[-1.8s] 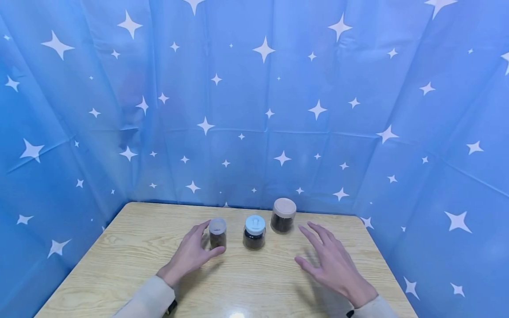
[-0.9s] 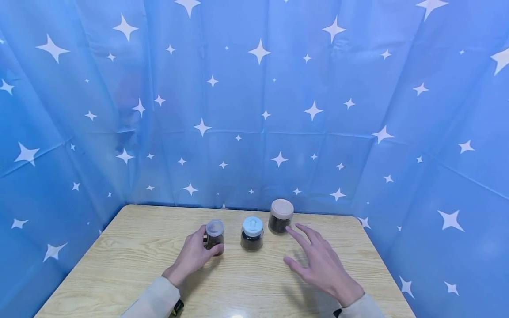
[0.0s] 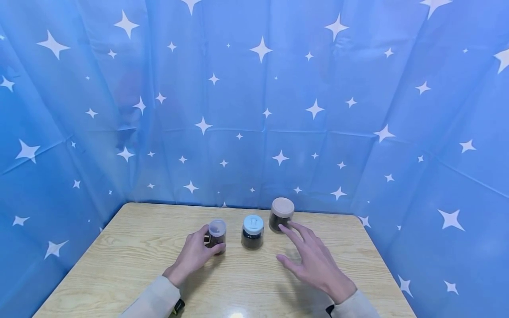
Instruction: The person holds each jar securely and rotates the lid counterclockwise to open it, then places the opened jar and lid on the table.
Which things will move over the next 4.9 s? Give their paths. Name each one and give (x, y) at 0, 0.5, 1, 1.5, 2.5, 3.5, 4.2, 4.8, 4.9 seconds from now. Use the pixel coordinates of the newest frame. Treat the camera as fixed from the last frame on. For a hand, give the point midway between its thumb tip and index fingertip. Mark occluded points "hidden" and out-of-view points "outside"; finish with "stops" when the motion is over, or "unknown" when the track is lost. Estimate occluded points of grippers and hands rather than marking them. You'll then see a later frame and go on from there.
small clear jar with dark contents: (217, 239) (220, 239) (227, 242) (232, 246) (246, 255) (250, 261) stops
translucent round lid: (217, 227) (220, 227) (228, 231) (235, 235) (250, 245) (256, 251) (258, 250) stops
left hand: (226, 238) (230, 239) (238, 243) (244, 248) (258, 257) (265, 259) (267, 258) stops
right hand: (285, 241) (282, 238) (281, 239) (275, 239) (262, 247) (253, 252) (256, 252) stops

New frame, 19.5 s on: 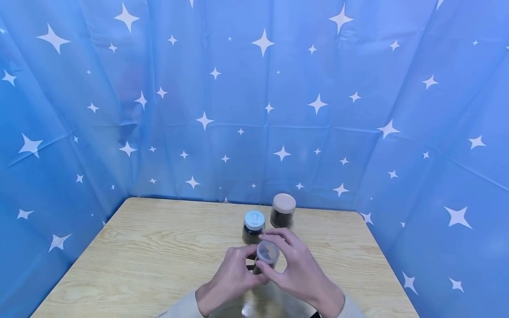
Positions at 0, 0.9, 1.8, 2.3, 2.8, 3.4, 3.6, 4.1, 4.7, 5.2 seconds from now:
right hand: (265, 251) (263, 257) (267, 263) (269, 265) (270, 266) (266, 256) (265, 256) (265, 255) (268, 257) (269, 262)

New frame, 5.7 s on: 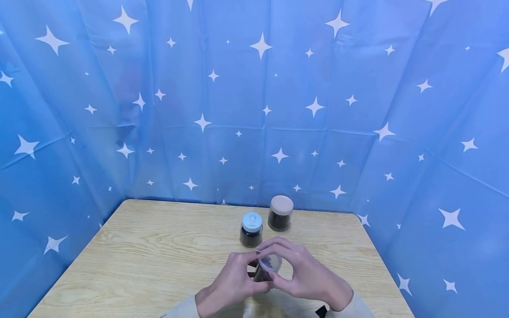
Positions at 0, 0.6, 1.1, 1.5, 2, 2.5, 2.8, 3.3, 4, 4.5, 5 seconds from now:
translucent round lid: (270, 261) (271, 261) (269, 258) (267, 256) (266, 257) (267, 257) (268, 257) (269, 260) (270, 258) (274, 253) (279, 248)
right hand: (270, 267) (271, 266) (266, 258) (266, 255) (265, 256) (265, 256) (266, 257) (268, 264) (271, 262) (276, 256) (281, 250)

